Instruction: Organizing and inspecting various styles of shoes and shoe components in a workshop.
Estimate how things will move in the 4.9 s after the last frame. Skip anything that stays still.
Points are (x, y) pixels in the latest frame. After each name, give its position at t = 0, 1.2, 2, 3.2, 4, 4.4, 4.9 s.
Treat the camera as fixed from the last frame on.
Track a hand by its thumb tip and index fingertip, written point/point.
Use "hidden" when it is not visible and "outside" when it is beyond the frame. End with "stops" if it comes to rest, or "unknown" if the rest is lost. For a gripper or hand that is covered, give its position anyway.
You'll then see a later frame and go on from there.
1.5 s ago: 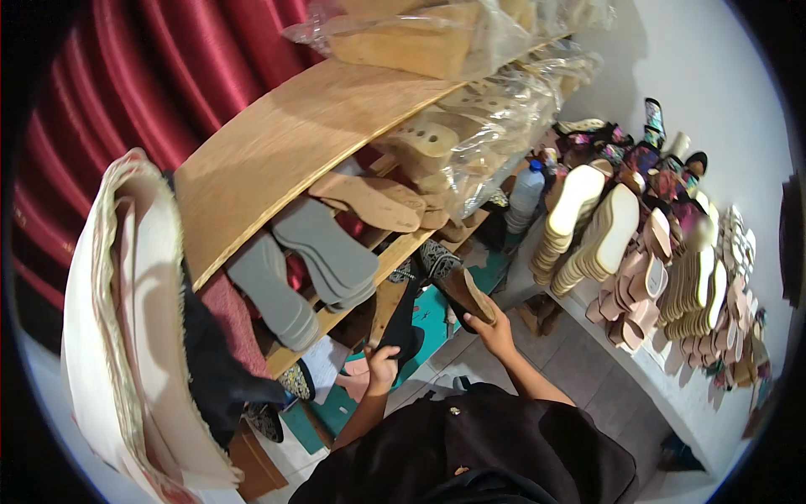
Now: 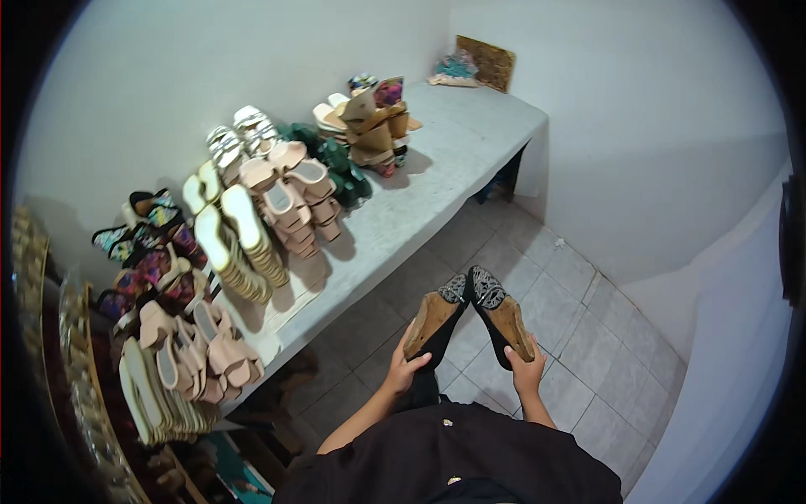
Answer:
black loafer with silver embroidery: (436, 320) (451, 148) (440, 121) (391, 110) stops
black loafer with silver embroidery: (500, 315) (480, 134) (464, 109) (406, 98) stops
left hand: (429, 359)/(418, 324) (464, 170)/(444, 154) (462, 137)/(444, 126) (412, 122)/(395, 116) (424, 126)/(403, 120) (440, 150)/(421, 145) (460, 176)/(441, 172)
right hand: (503, 353)/(517, 335) (492, 158)/(496, 150) (477, 128)/(477, 121) (415, 114)/(416, 108) (426, 120)/(426, 105) (458, 127)/(453, 113) (464, 139)/(458, 131)

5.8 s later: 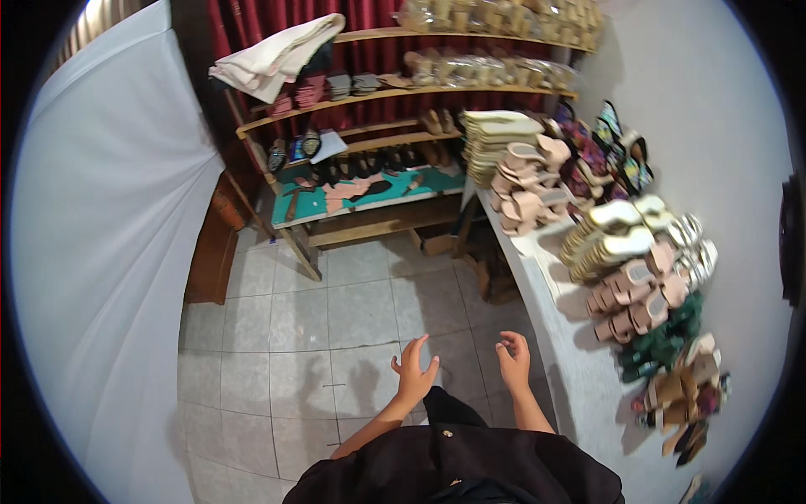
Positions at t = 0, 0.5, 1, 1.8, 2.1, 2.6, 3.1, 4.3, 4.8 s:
black loafer with gold embroidery: hidden hidden hidden hidden hidden hidden hidden (331, 164) (421, 164)
black loafer with gold embroidery: hidden hidden hidden hidden hidden hidden hidden (378, 185) (479, 226)
black loafer with gold floral pattern: hidden hidden hidden hidden hidden hidden (302, 180) (325, 177) (325, 177)
left hand: (436, 361)/(425, 338) (386, 247)/(370, 229) (321, 219)/(308, 208) (314, 194)/(304, 187) (328, 198)/(313, 190) (319, 194)/(313, 191) (302, 194)/(293, 192) (318, 203)/(313, 189) (382, 204)/(384, 182)
right hand: (498, 348)/(501, 336) (439, 230)/(438, 226) (378, 203)/(378, 198) (346, 194)/(351, 188) (338, 192)/(346, 182) (332, 186)/(340, 177) (335, 181)/(343, 173) (384, 211)/(396, 195) (445, 286)/(479, 283)

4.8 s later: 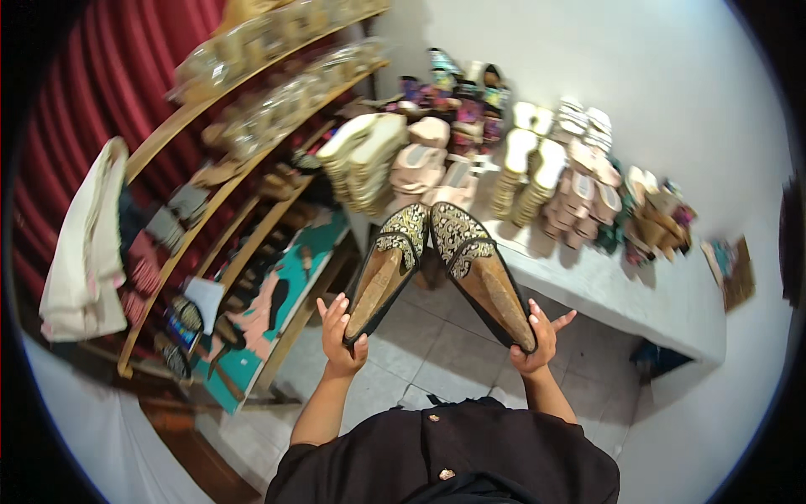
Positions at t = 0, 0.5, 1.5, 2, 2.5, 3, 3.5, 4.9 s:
black loafer with gold embroidery: (387, 271) (651, 289) (692, 303) (696, 302) (696, 302) (690, 304) (706, 272) (698, 248)
black loafer with gold embroidery: (479, 273) (678, 328) (713, 298) (682, 288) (669, 293) (671, 294) (689, 266) (689, 242)
left hand: (365, 337)/(346, 316) (612, 311)/(616, 290) (679, 326)/(681, 315) (674, 288)/(667, 287) (663, 308)/(651, 297) (670, 321)/(665, 297) (691, 284)/(683, 267) (693, 268)/(691, 252)
right hand: (510, 348)/(531, 319) (669, 376)/(683, 367) (715, 313)/(719, 313) (683, 299)/(690, 296) (667, 317)/(673, 309) (675, 324)/(684, 319) (700, 287)/(703, 281) (692, 266)/(700, 257)

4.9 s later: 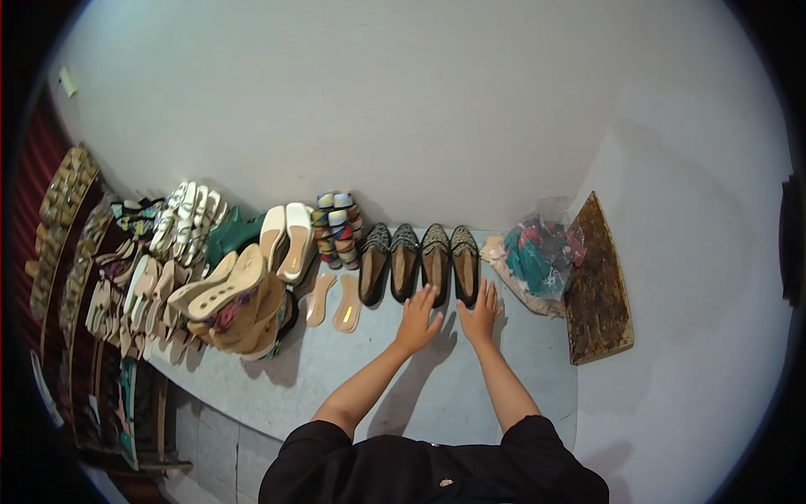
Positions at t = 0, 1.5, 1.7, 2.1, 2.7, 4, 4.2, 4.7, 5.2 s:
left hand: (441, 319)/(431, 290) (252, 503)/(239, 497) (230, 503)/(220, 497) (165, 474)/(157, 471) (145, 472)/(138, 472) (126, 425)/(123, 429) (121, 426)/(120, 429) (127, 436)/(126, 439) (123, 437)/(119, 437)
right hand: (457, 307)/(482, 281) (275, 460)/(282, 460) (233, 449)/(236, 444) (163, 407)/(164, 403) (132, 424)/(129, 419) (124, 410)/(120, 402) (120, 410)/(116, 403) (123, 415)/(121, 408) (126, 412)/(123, 402)

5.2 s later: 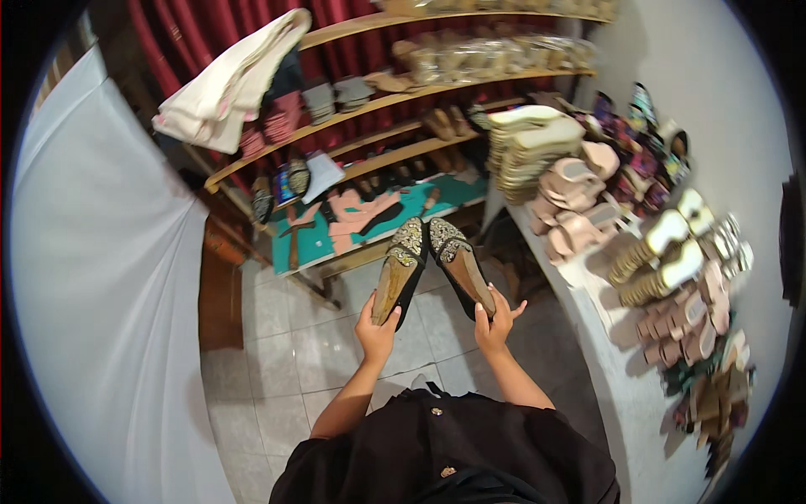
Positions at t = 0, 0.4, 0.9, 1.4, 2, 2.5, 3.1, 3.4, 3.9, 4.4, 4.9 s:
black loafer with gold floral pattern: (399, 271) (615, 352) (679, 450) (671, 494) hidden (691, 472) (697, 463) stops
black loafer with gold floral pattern: (461, 267) (650, 365) (677, 484) hidden hidden hidden (697, 478) stops
left hand: (397, 311)/(379, 296) (559, 388)/(555, 371) (632, 459)/(645, 441) (648, 496)/(655, 480) (673, 499)/(679, 487) (672, 478)/(675, 466) (677, 474)/(680, 461) (672, 474)/(676, 461) (669, 476)/(675, 463) (668, 477)/(679, 461) (670, 478)/(682, 460)
right hand: (478, 307)/(489, 290) (630, 417)/(648, 401) outside outside unknown

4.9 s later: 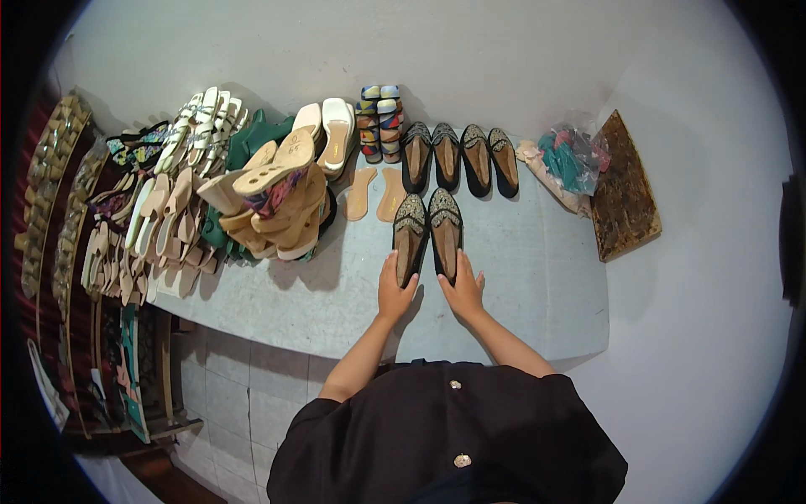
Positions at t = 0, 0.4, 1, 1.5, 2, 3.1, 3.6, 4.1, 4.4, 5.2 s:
black loafer with silver leaf pattern: hidden hidden hidden hidden hidden hidden (120, 335) (119, 340) (124, 346) (146, 333)
black loafer with silver leaf pattern: hidden hidden hidden hidden hidden hidden (120, 321) (116, 322) (115, 326) (153, 332)
left hand: (414, 277)/(394, 253) (387, 328)/(361, 306) (337, 363)/(335, 348) (221, 391)/(213, 388) (175, 387)/(166, 386) (127, 349)/(123, 351) (123, 333)/(116, 336) (118, 337)/(118, 339) (127, 353)/(127, 354) (140, 346)/(143, 332)
right hand: (442, 278)/(461, 254) (430, 312)/(448, 282) (429, 307)/(438, 285) (261, 340)/(258, 324) (192, 313)/(188, 301) (119, 338)/(114, 331) (121, 328)/(120, 316) (116, 325)/(118, 320) (120, 335)/(123, 328) (164, 368)/(168, 355)

